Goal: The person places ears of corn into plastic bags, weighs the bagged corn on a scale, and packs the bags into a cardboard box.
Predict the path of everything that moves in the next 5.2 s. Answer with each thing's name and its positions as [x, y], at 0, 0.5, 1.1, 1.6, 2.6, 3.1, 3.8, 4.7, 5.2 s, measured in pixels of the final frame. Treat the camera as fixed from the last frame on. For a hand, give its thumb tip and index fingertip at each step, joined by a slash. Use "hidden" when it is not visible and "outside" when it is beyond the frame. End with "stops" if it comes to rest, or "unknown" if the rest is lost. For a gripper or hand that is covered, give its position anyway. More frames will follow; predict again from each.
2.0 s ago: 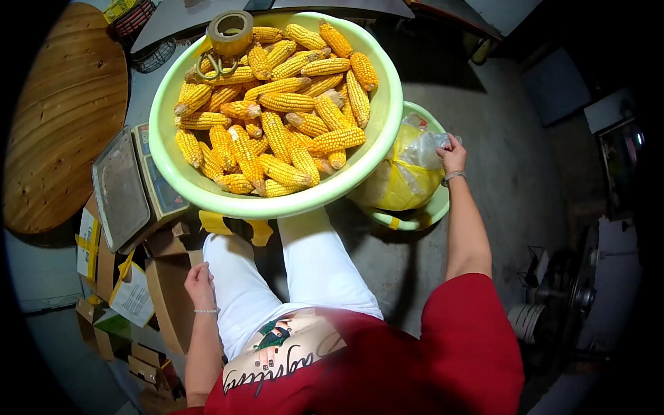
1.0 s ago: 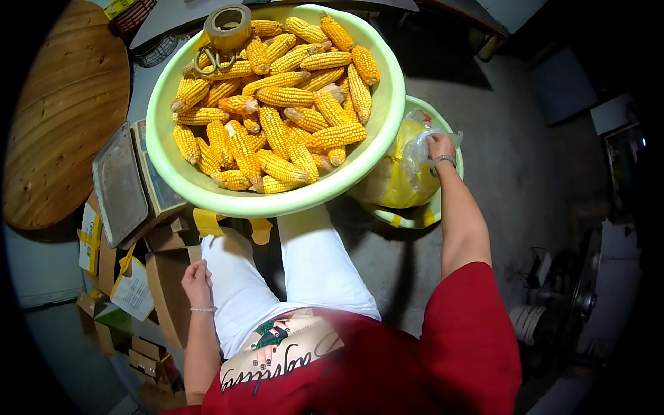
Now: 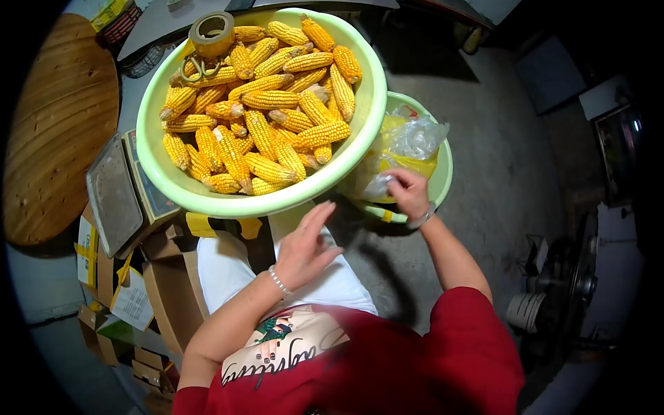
clear plastic bag: [378, 187] [324, 240] [304, 246] [284, 239] [237, 247] [263, 296] [238, 277] [208, 293] [225, 255]
yellow sack of plastic bags: [403, 156] [392, 159] [397, 162] [377, 173] [380, 183] stops
left hand: [338, 249]/[334, 210] [308, 250]/[310, 249] [291, 262]/[292, 261] [272, 249]/[279, 244] [203, 266]/[189, 250] [241, 277]/[238, 265] [192, 280]/[194, 275] [191, 269]/[191, 264] [189, 273]/[181, 272]
right hand: [389, 181]/[383, 175] [421, 120]/[425, 108] [377, 185]/[386, 175] [399, 139]/[397, 130] [289, 204]/[284, 211] [243, 279]/[244, 261] [284, 265]/[277, 257] [228, 301]/[193, 276] [264, 205]/[262, 209]

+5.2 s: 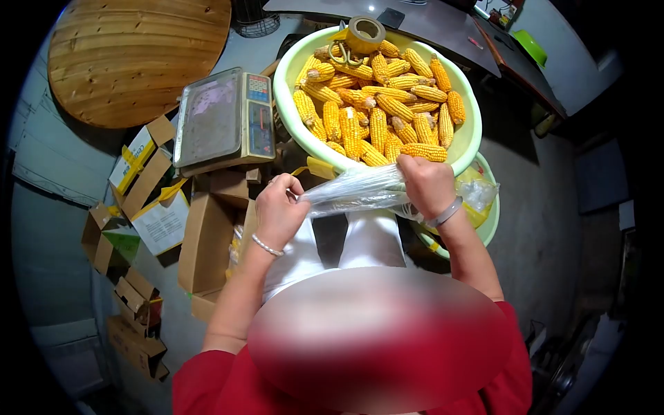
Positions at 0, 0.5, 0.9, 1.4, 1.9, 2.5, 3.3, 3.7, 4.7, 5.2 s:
clear plastic bag: [358, 193] [369, 191] [393, 151] [365, 143] [375, 146] [386, 145] [391, 146] [382, 148] [378, 141] [379, 141]
ear of corn: [394, 107] [394, 107] [394, 107] [394, 107] [394, 107] [388, 103] [413, 78] [385, 145] [377, 133] [378, 133]
left hand: [305, 199]/[299, 195] [332, 184]/[339, 163] [344, 142]/[345, 133] [332, 133]/[329, 128] [359, 135]/[354, 131] [364, 128]/[353, 136] [358, 126]/[350, 133] [357, 126]/[351, 131] [354, 133]/[352, 132] [353, 132]/[351, 130]
right hand: [409, 169]/[408, 170] [404, 168]/[405, 168] [360, 162]/[365, 158] [379, 158]/[380, 142] [388, 156]/[381, 150] [391, 114]/[400, 103] [409, 80]/[420, 70] [401, 155]/[388, 136] [399, 118]/[410, 112] [404, 114]/[402, 122]

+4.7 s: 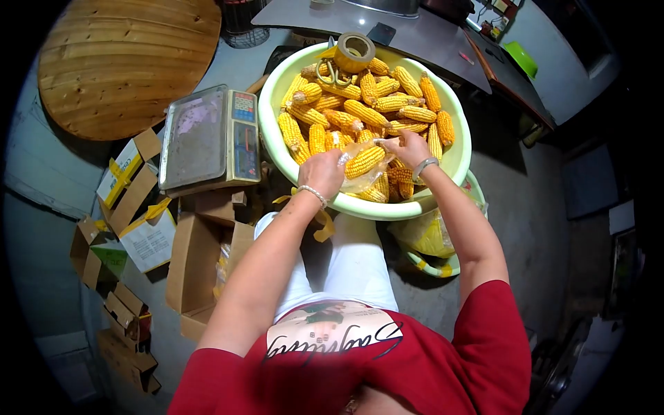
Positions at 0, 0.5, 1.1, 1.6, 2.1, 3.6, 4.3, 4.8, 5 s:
clear plastic bag: [365, 169] [366, 169] [378, 171] [365, 174] [375, 183] [375, 174] [316, 121] [199, 126] [192, 126]
ear of corn: [364, 161] [364, 161] [370, 172] [367, 183] [366, 184] [370, 190] [310, 151] [204, 133] [198, 130]
left hand: [340, 163]/[339, 161] [340, 162]/[337, 158] [337, 165]/[337, 162] [320, 151]/[311, 153] [343, 158]/[346, 150] [392, 140]/[392, 131] [305, 58]/[313, 45] [172, 57]/[182, 52] [167, 69]/[171, 66]
right hand: [387, 144]/[398, 137] [392, 139]/[390, 148] [416, 163]/[414, 147] [407, 173]/[405, 153] [409, 180]/[406, 161] [400, 189]/[400, 181] stops

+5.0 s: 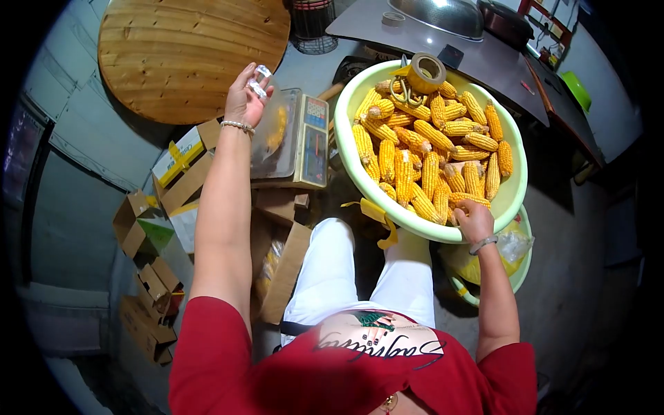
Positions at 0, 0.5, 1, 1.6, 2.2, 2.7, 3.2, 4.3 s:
clear plastic bag: [272, 124] [274, 121] [263, 132] [262, 137] [255, 141] [250, 143] stops
left hand: [251, 67]/[255, 64] [241, 80]/[243, 79] [243, 109]/[240, 105] [247, 146]/[245, 142] [234, 167]/[225, 164] [245, 188]/[243, 183] [317, 235]/[320, 234] [331, 241]/[332, 241]

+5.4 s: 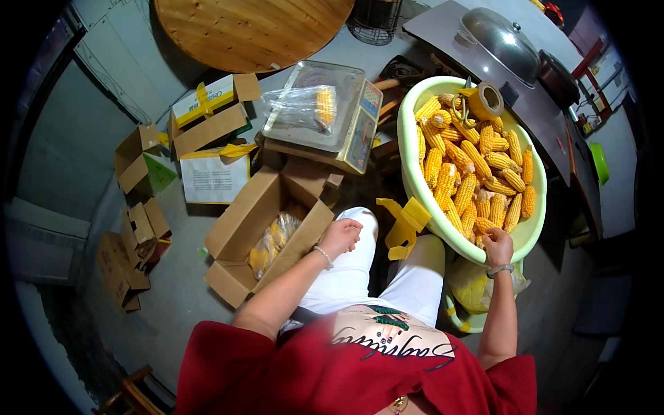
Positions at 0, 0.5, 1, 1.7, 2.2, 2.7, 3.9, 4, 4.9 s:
clear plastic bag: [303, 107] [303, 107] [303, 107] [303, 107] [307, 105] [313, 97] [478, 146] [484, 168] [467, 207]
ear of corn: [325, 107] [325, 107] [325, 107] [325, 107] [325, 107] [327, 105] [465, 171] [471, 189] [454, 214]
left hand: [357, 232]/[361, 230] [331, 219]/[333, 218] [278, 165]/[274, 160] [271, 101]/[254, 95] [277, 91]/[275, 92] [299, 63]/[299, 61] [520, 106]/[521, 109] [526, 136]/[526, 139] [499, 195]/[497, 196]
right hand: [485, 237]/[487, 233] [486, 237]/[488, 233] [486, 238]/[487, 233] [487, 237]/[488, 234] [487, 236]/[487, 235] [488, 235]/[489, 234] [491, 234]/[491, 233] [491, 234]/[491, 233] [481, 210]/[476, 201]

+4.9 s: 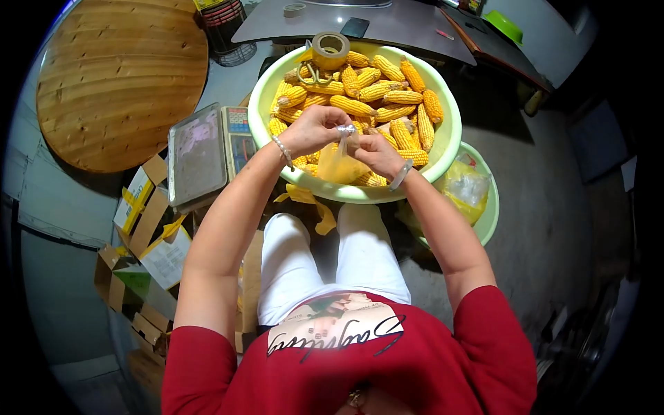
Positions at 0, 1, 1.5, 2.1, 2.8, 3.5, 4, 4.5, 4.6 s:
clear plastic bag: [341, 159] [339, 162] [342, 162] [346, 165] [341, 168] [346, 165] [351, 166] [355, 162] [354, 161]
ear of corn: [343, 171] [343, 173] [346, 171] [350, 172] [345, 173] [351, 171] [354, 172] [359, 170] [357, 168]
left hand: [348, 131]/[349, 131] [344, 129]/[353, 127] [340, 140]/[340, 134] [352, 157]/[352, 146] [343, 152]/[351, 150] [328, 148]/[325, 148] [345, 158]/[346, 149] [357, 152]/[359, 152] [357, 145]/[356, 144]
right hand: [349, 153]/[342, 148] [345, 157]/[347, 159] [342, 135]/[344, 151] [352, 137]/[347, 146] [349, 148]/[344, 145] [354, 149]/[350, 146] [344, 146]/[345, 145] [361, 145]/[357, 131] [374, 145]/[370, 135]

